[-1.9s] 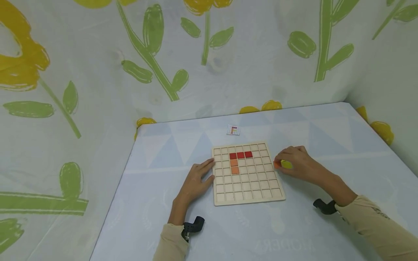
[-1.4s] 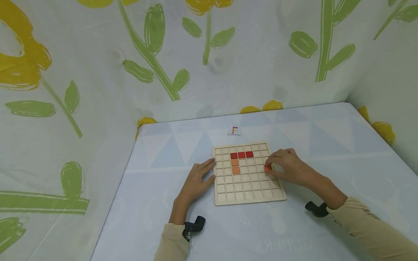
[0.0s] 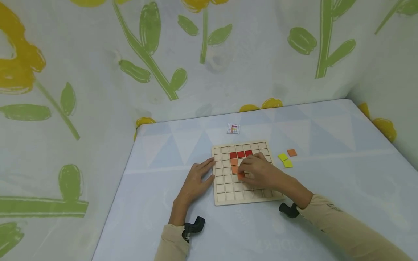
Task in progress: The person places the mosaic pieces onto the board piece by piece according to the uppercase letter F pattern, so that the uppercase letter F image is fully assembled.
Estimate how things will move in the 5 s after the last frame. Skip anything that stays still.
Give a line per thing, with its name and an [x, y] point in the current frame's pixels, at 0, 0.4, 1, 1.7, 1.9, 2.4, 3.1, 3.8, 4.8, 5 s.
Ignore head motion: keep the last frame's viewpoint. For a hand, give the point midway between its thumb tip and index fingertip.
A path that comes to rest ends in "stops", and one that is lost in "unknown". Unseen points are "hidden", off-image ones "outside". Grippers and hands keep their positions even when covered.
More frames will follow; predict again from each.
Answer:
orange square tile: [292, 152] [292, 152] [292, 152] [292, 152] [292, 152] [292, 153] [293, 154] [279, 162] [250, 180] [245, 182]
right hand: [239, 179] [236, 180] [238, 180] [268, 159] [278, 154] [290, 154] [292, 155] [278, 165] [248, 184] [242, 187]

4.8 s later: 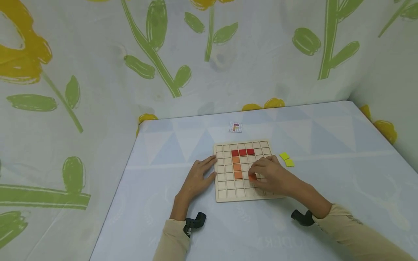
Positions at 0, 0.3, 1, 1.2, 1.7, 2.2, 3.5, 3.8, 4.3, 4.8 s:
orange square tile: [252, 178] [247, 180] [239, 183] stops
yellow square tile: [289, 162] [289, 162] [289, 162] [289, 162] [289, 162] [289, 162] [289, 164] [289, 164] [284, 163] [274, 163]
right hand: [250, 181] [244, 184] [237, 186] [238, 185] [238, 186] [246, 177] [289, 165] [289, 165] [284, 164] [274, 164]

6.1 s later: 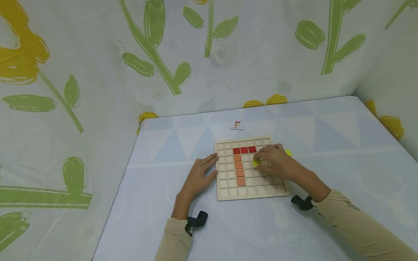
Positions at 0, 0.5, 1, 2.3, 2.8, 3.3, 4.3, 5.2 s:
yellow square tile: [256, 164] [252, 164] [248, 165] stops
yellow square tile: [289, 153] [289, 153] [289, 153] [289, 153] [289, 153] [287, 153] [284, 155] [270, 159]
right hand: [255, 165] [251, 165] [247, 166] [262, 160] [276, 154] [283, 154] [283, 156] [270, 160]

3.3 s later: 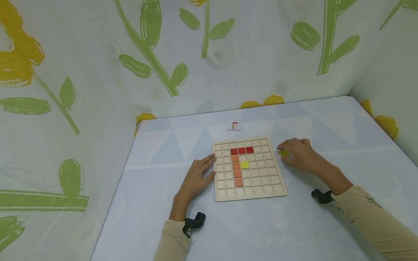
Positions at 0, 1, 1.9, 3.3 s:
yellow square tile: [284, 154] [280, 155] [267, 159] [252, 163]
right hand: [280, 154] [280, 156] [267, 161] [252, 164]

